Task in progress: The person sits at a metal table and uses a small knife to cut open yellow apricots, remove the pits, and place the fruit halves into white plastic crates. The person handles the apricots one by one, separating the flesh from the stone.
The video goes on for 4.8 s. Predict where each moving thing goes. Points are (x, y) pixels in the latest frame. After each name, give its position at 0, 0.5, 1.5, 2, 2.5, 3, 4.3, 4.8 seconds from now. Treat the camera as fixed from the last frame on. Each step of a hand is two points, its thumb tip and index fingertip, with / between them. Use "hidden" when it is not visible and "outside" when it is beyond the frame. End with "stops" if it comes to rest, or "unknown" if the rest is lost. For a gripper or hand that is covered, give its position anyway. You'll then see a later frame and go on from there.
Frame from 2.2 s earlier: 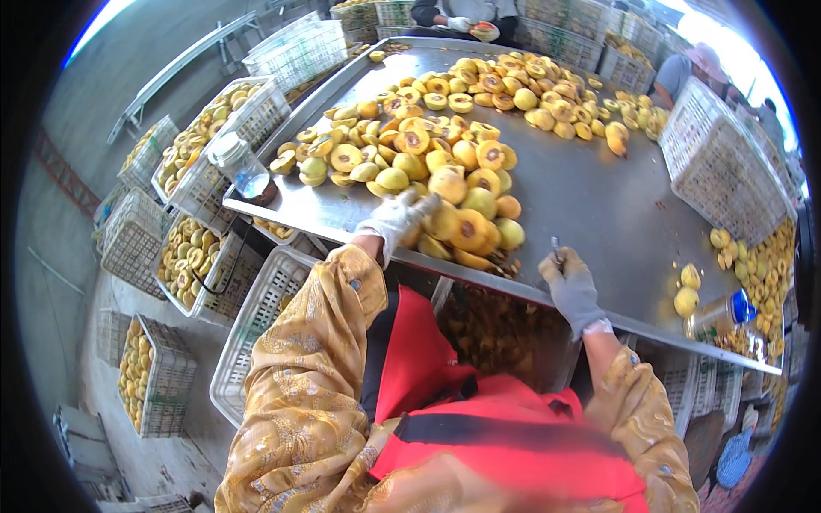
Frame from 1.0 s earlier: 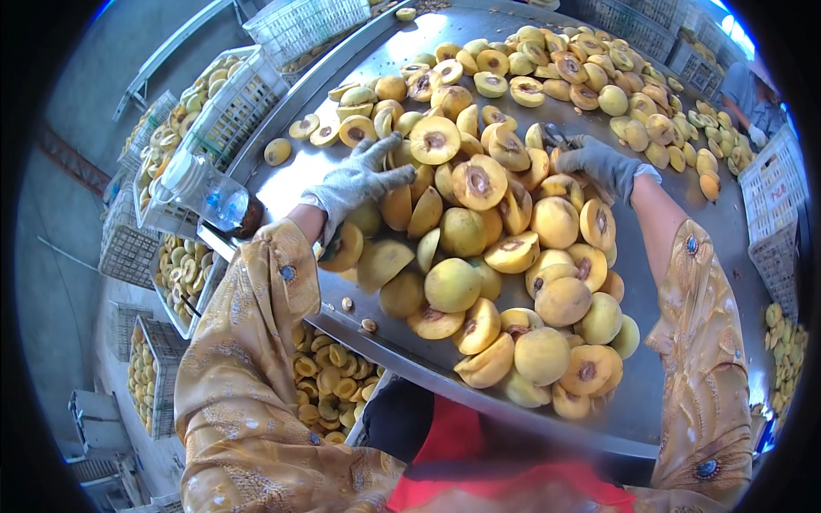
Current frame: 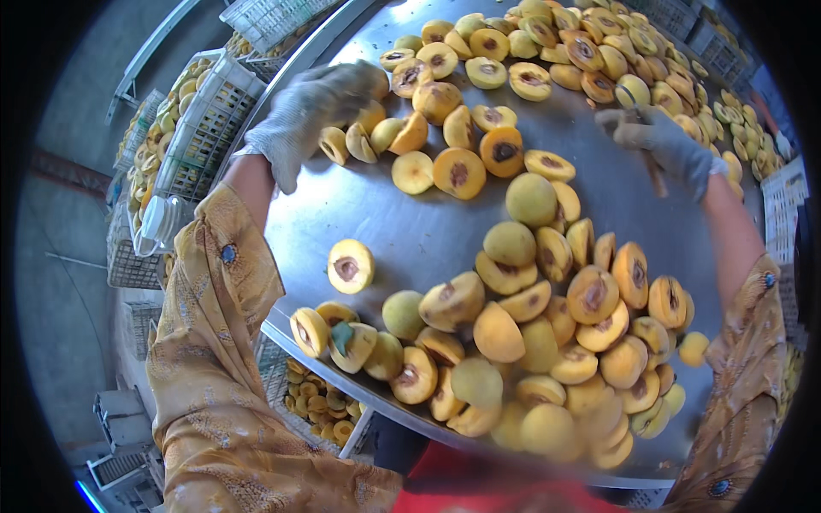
small metal pitting knife: (641, 144) (498, 22) (561, 122) (608, 93) (570, 192) hidden hidden hidden
pile of yellow apricot halves: (526, 327) (514, 292) (485, 308) (496, 300) (518, 284) (556, 259) (571, 323) (571, 323)
yellow apricot half: hidden hidden hidden hidden hidden hidden (595, 494) (503, 454)
left hand: (354, 70)/(367, 75) (289, 104)/(301, 76) (431, 131)/(412, 123) (326, 90)/(334, 68) (450, 178)/(434, 152) (454, 254)/(443, 199) (567, 502)/(612, 474) (521, 438)/(530, 440)
right hand: (628, 134)/(610, 124) (490, 35)/(490, 28) (557, 155)/(551, 148) (588, 97)/(588, 104) (569, 222)/(575, 198) unknown

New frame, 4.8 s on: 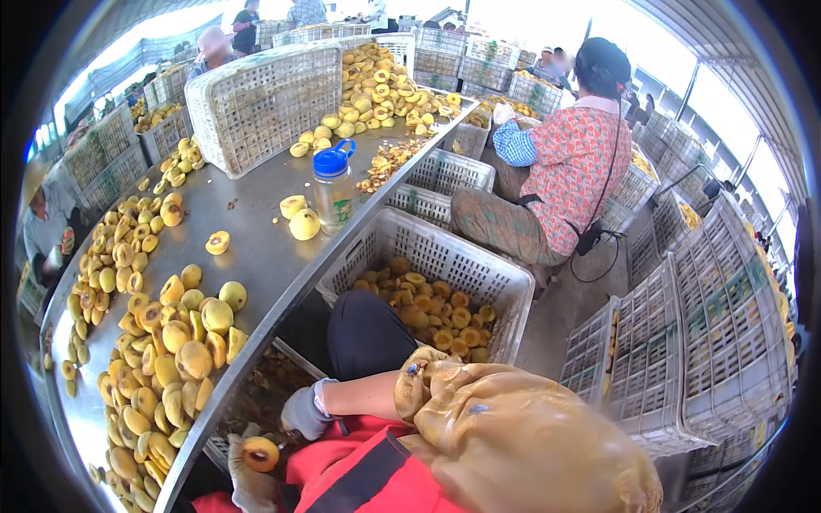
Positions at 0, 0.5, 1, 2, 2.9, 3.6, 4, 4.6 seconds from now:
small metal pitting knife: hidden hidden hidden (196, 404) (208, 429) (207, 429) (211, 436) (225, 415)
yellow apricot half: (260, 453) (244, 442) (221, 424) (177, 419) (183, 416) (195, 412) (206, 423) hidden
left hand: (227, 436)/(252, 428) (277, 446)/(298, 445) (186, 432)/(203, 394) (152, 431)/(160, 400) (166, 405)/(178, 398) (188, 400)/(192, 396) (196, 414)/(207, 401) (152, 473)/(122, 443)
right hand: (312, 436)/(304, 433) (335, 442)/(324, 440) (245, 370)/(245, 372) (209, 422)/(210, 406) (210, 441)/(213, 434) (216, 447)/(230, 445) (223, 449)/(234, 446) (240, 430)/(250, 428)

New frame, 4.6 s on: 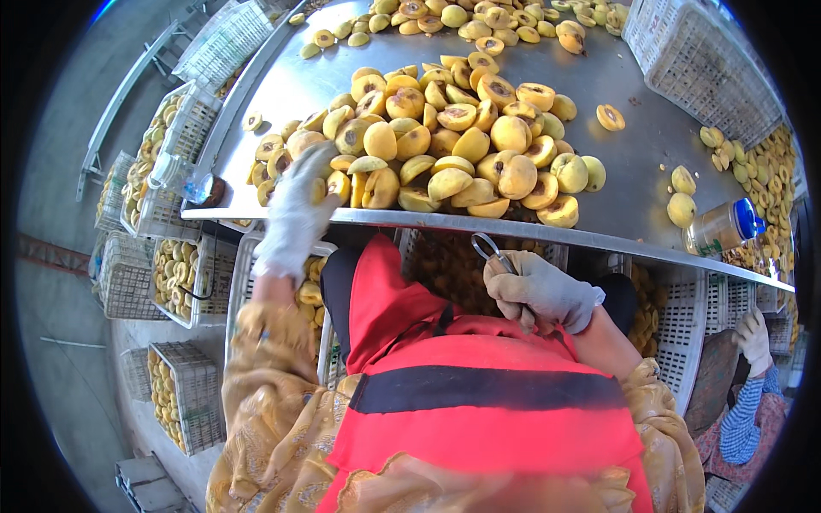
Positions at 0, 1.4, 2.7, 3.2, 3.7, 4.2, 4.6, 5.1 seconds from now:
small metal pitting knife: (498, 262) (472, 191) (451, 234) (450, 237) (459, 250) (459, 253) (458, 255) (474, 258)
yellow apricot half: hidden (424, 192) (446, 199) (431, 224) (445, 213) (451, 197) (446, 245) (467, 226)
left hand: (333, 195)/(332, 147) (379, 207)/(416, 154) (436, 169)/(441, 158) (450, 181)/(450, 188) (469, 207)/(458, 190) (470, 192)/(455, 174) (464, 214)/(473, 216) (453, 187)/(475, 183)
right hand: (494, 289)/(502, 295) (465, 227)/(470, 234) (447, 241)/(451, 226) (439, 264)/(440, 271) (446, 271)/(442, 281) (446, 263)/(445, 255) (455, 285)/(470, 295) (471, 280)/(478, 288)

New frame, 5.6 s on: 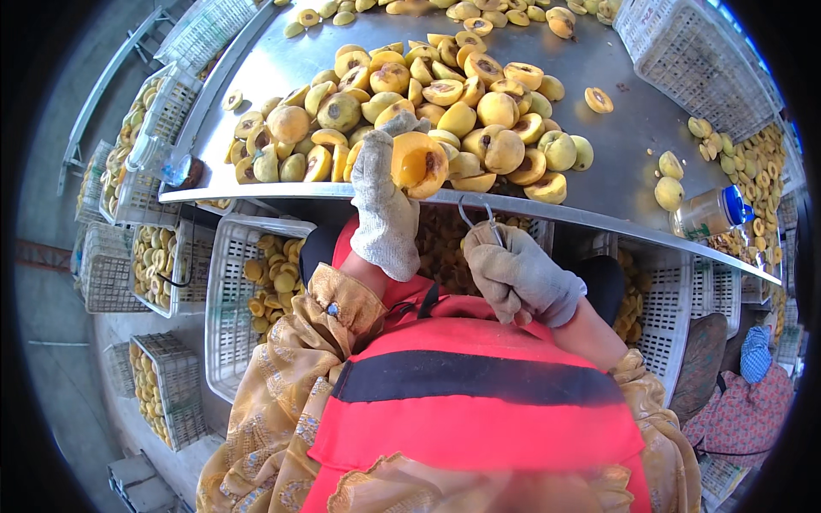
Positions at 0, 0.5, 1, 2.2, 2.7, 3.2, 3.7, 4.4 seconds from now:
small metal pitting knife: (482, 226) (504, 214) (526, 202) hidden (431, 201) (443, 195) (458, 187) (444, 180)
yellow apricot half: (363, 163) (363, 163) (347, 144) (416, 171) (465, 187) (448, 174) (468, 175) (442, 179)
left hand: (374, 136)/(406, 120) (323, 186)/(298, 156) (347, 157)/(319, 115) (396, 176)/(417, 168) (444, 166)/(446, 154) (448, 167)/(429, 133) (454, 201)/(422, 127) (420, 156)/(419, 139)
right hand: (473, 257)/(484, 267) (488, 242)/(501, 249) (507, 227)/(514, 240) (449, 216)/(446, 189) (427, 242)/(430, 220) (421, 226)/(417, 203) (453, 230)/(448, 202) (454, 229)/(472, 206)

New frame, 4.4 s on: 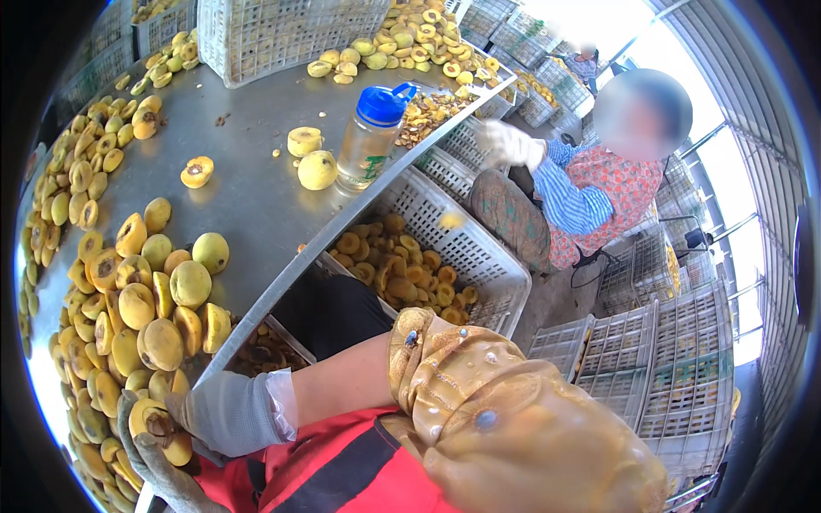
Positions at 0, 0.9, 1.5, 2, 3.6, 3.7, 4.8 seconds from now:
small metal pitting knife: (163, 421) (185, 439) (204, 453) (215, 440) (233, 417) (233, 415) (258, 392)
yellow apricot half: (159, 431) (173, 467) (189, 446) (183, 441) (160, 504) outside hidden
left hand: (136, 432)/(127, 401) (155, 456)/(143, 414) (162, 408)/(178, 402) (185, 419)/(165, 405) outside/(125, 482) outside/(131, 497) (141, 441)/(117, 437)
right hand: (207, 439)/(194, 410) (226, 491)/(233, 497) (230, 477)/(240, 476) (234, 465)/(243, 461) (237, 427)/(257, 434) (233, 418)/(258, 428) (225, 380)/(248, 401)

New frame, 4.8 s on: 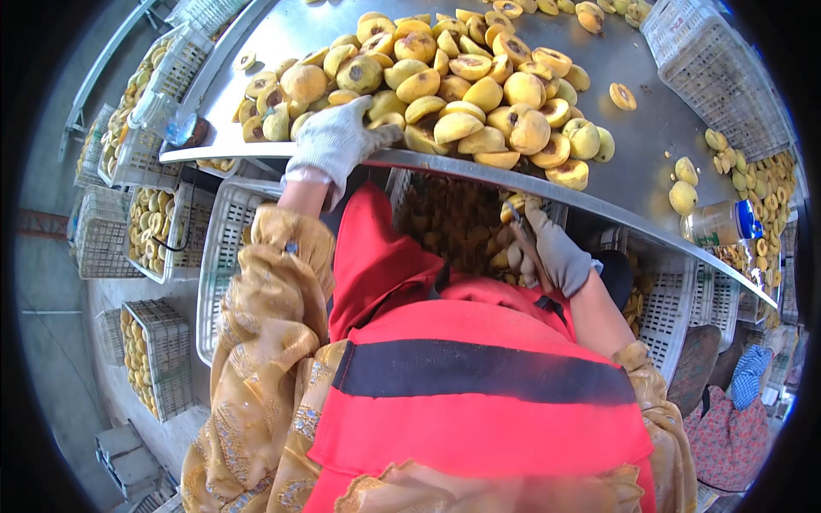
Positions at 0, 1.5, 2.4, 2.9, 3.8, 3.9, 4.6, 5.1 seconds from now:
small metal pitting knife: (523, 239) (475, 188) hidden hidden (440, 194) (443, 201) (472, 196) (502, 202)
yellow apricot half: hidden (442, 168) (435, 198) (399, 176) (422, 160) (426, 162) (485, 165) (511, 174)
left hand: (390, 135)/(363, 109) (427, 161)/(439, 127) (468, 241)/(438, 156) (426, 184)/(386, 147) (427, 146)/(448, 134) (439, 145)/(458, 136) (482, 126)/(494, 124) (514, 131)/(528, 146)
right hand: (522, 203)/(503, 232) (471, 212)/(483, 201) (454, 242)/(458, 224) (449, 231)/(438, 205) (422, 230)/(439, 236) (426, 234)/(442, 240) (475, 225)/(483, 233) (509, 229)/(515, 234)

